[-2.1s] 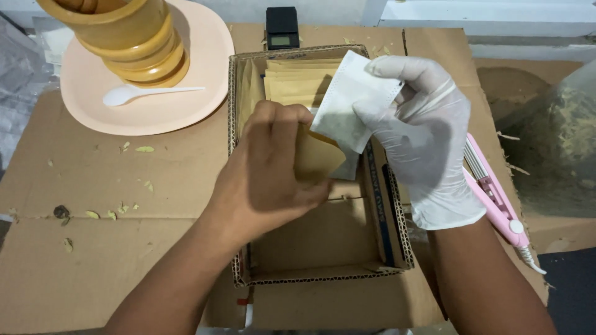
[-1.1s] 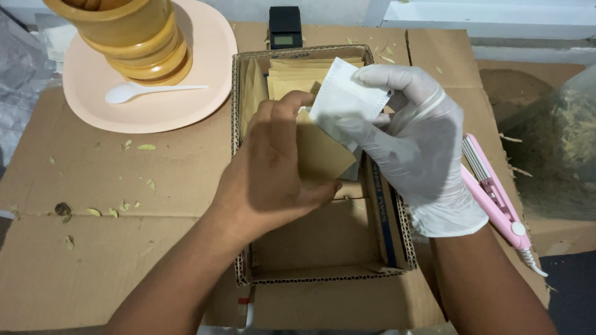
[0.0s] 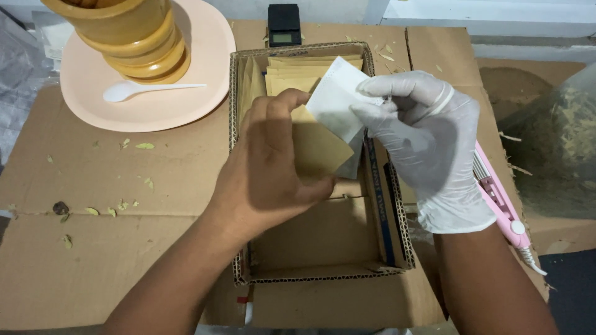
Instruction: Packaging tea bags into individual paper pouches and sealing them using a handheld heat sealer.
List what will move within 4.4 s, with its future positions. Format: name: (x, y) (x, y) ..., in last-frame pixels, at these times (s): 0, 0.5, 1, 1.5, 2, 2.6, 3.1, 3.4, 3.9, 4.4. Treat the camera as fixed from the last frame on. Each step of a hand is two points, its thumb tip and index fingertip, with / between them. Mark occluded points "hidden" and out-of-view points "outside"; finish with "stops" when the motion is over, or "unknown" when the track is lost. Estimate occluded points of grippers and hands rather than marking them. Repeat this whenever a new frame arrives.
white tea bag: (340, 99) (333, 101) (334, 102) (336, 118) (324, 115) (323, 118) (327, 116) (327, 115) (327, 118) (332, 122)
brown paper pouch: (317, 147) (316, 145) (316, 145) (321, 148) (320, 148) (318, 161) (316, 148) (317, 147) (315, 147) (320, 144)
left hand: (333, 181)/(301, 99) (334, 180)/(294, 98) (335, 180)/(296, 98) (333, 188)/(306, 105) (334, 187)/(308, 104) (289, 131)/(281, 91) (292, 127)/(274, 107) (292, 127)/(274, 109) (291, 125)/(271, 108) (294, 128)/(278, 113)
right hand: (359, 106)/(366, 89) (344, 125)/(351, 103) (345, 128)/(351, 106) (349, 121)/(342, 112) (331, 122)/(344, 78) (339, 126)/(351, 83) (343, 116)/(349, 86) (344, 114)/(351, 84) (341, 120)/(348, 89) (354, 119)/(362, 75)

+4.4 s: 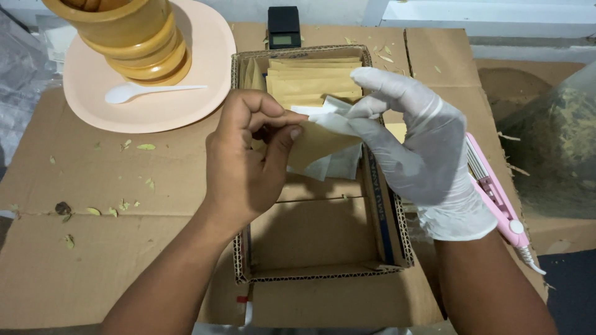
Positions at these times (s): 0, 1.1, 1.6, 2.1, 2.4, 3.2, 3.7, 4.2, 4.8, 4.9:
white tea bag: (331, 122) (326, 125) (351, 107) (338, 109) (336, 107) hidden hidden hidden hidden hidden
brown paper pouch: (319, 143) (312, 143) (313, 129) (317, 131) (315, 130) (317, 139) (318, 135) (316, 141) (322, 126) (321, 126)
left hand: (293, 128)/(277, 114) (291, 124)/(271, 116) (312, 149)/(288, 93) (325, 189)/(298, 93) (320, 177)/(302, 98) (290, 130)/(296, 128) (296, 129)/(308, 128) (300, 133)/(304, 132) (288, 126)/(295, 128) (289, 125)/(296, 128)
right hand: (352, 119)/(359, 75) (330, 141)/(346, 78) (346, 115)/(377, 60) (337, 125)/(363, 64) (338, 129)/(349, 68) (333, 131)/(362, 63) (329, 142)/(349, 71) (325, 147)/(333, 70) (332, 132)/(363, 59) (333, 134)/(363, 59)

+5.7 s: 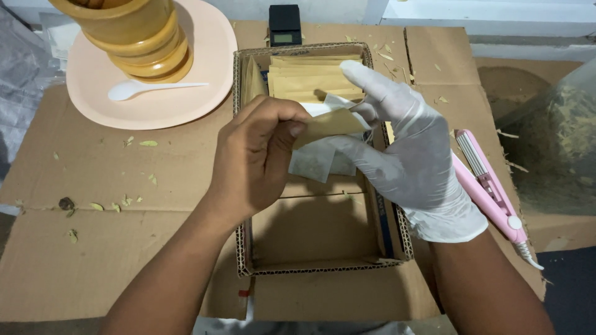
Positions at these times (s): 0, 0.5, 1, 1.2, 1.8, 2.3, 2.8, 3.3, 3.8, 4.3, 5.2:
brown paper pouch: (328, 128) (330, 131) (324, 126) (325, 129) (315, 138) (319, 129) (320, 128) (324, 132) (328, 148) stops
left hand: (292, 121)/(306, 123) (299, 126)/(313, 126) (295, 124)/(300, 129) (302, 126)/(304, 130) (315, 135)/(307, 134) (298, 124)/(285, 130) (296, 123)/(285, 132) (298, 130)/(293, 136) (308, 142)/(308, 144) stops
right hand: (329, 142)/(351, 70) (331, 145)/(345, 68) (331, 133)/(367, 48) (331, 134)/(357, 56) (324, 145)/(340, 68) (357, 119)/(391, 37) (375, 106)/(386, 53) (376, 101)/(391, 49) (354, 116)/(367, 59) (348, 134)/(349, 69) (337, 136)/(346, 76)

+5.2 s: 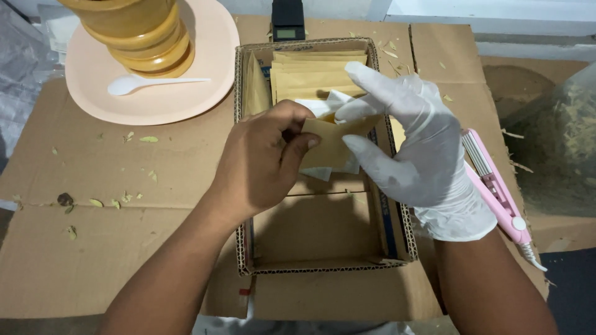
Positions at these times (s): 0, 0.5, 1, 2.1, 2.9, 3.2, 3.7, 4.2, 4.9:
left hand: (311, 135)/(311, 138) (313, 137)/(319, 138) (308, 133)/(310, 134) (320, 148)/(318, 128) (322, 141)/(317, 127) (333, 160)/(330, 141) (329, 153)/(322, 123) (324, 149)/(316, 138) (323, 147)/(303, 144)
right hand: (342, 133)/(353, 71) (338, 145)/(341, 81) (347, 118)/(371, 63) (336, 138)/(343, 80) (338, 141)/(344, 86) (327, 150)/(331, 88) (339, 139)/(350, 75) (340, 144)/(347, 87) (340, 142)/(347, 92)

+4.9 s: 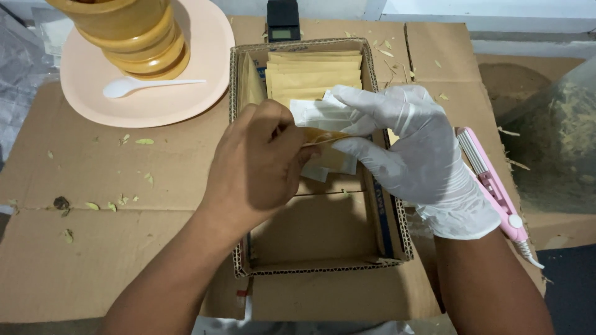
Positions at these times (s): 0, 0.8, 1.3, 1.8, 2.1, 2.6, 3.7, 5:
brown paper pouch: (323, 149) (320, 154) (326, 145) (316, 138) (329, 136) stops
pink handheld heat sealer: (487, 189) (487, 189) (487, 189) (487, 189) (487, 189) hidden (544, 189) (388, 102)
left hand: (318, 148)/(298, 146) (310, 165)/(305, 120) (292, 147)/(293, 133) (304, 149)/(293, 102) (299, 151)/(284, 93) (349, 165)/(384, 115) (476, 176)/(482, 158) (323, 133)/(313, 85)
right hand: (334, 143)/(339, 93) (337, 139)/(339, 87) (336, 150)/(334, 122) (332, 141)/(338, 98) (340, 129)/(356, 82) (391, 156)/(390, 103) (497, 200)/(522, 172) (386, 134)/(388, 66)

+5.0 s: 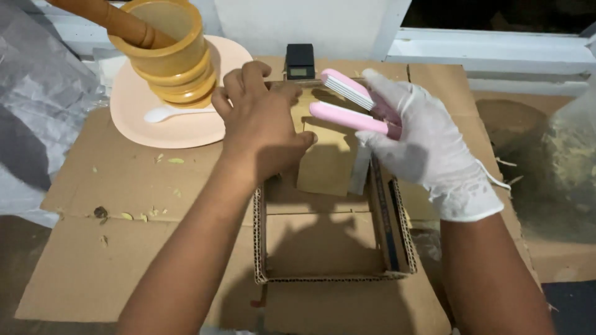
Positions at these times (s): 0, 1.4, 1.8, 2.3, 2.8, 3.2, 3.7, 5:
brown paper pouch: (327, 156) (306, 149) (306, 145) (310, 146) (308, 146) (311, 147) stops
pink handheld heat sealer: (361, 107) (344, 110) (341, 114) (336, 118) (333, 119) (333, 119) (340, 118) (325, 122)
left hand: (313, 140)/(300, 99) (293, 122)/(291, 126) (296, 126)/(288, 125) (301, 144)/(284, 115) (300, 144)/(282, 115) (303, 145)/(286, 117) (329, 144)/(318, 112) (317, 147)/(304, 112)
right hand: (368, 136)/(364, 78) (348, 126)/(343, 88) (345, 127)/(340, 95) (339, 130)/(336, 102) (336, 132)/(332, 101) (336, 130)/(334, 103) (341, 128)/(339, 105) (333, 124)/(323, 120)

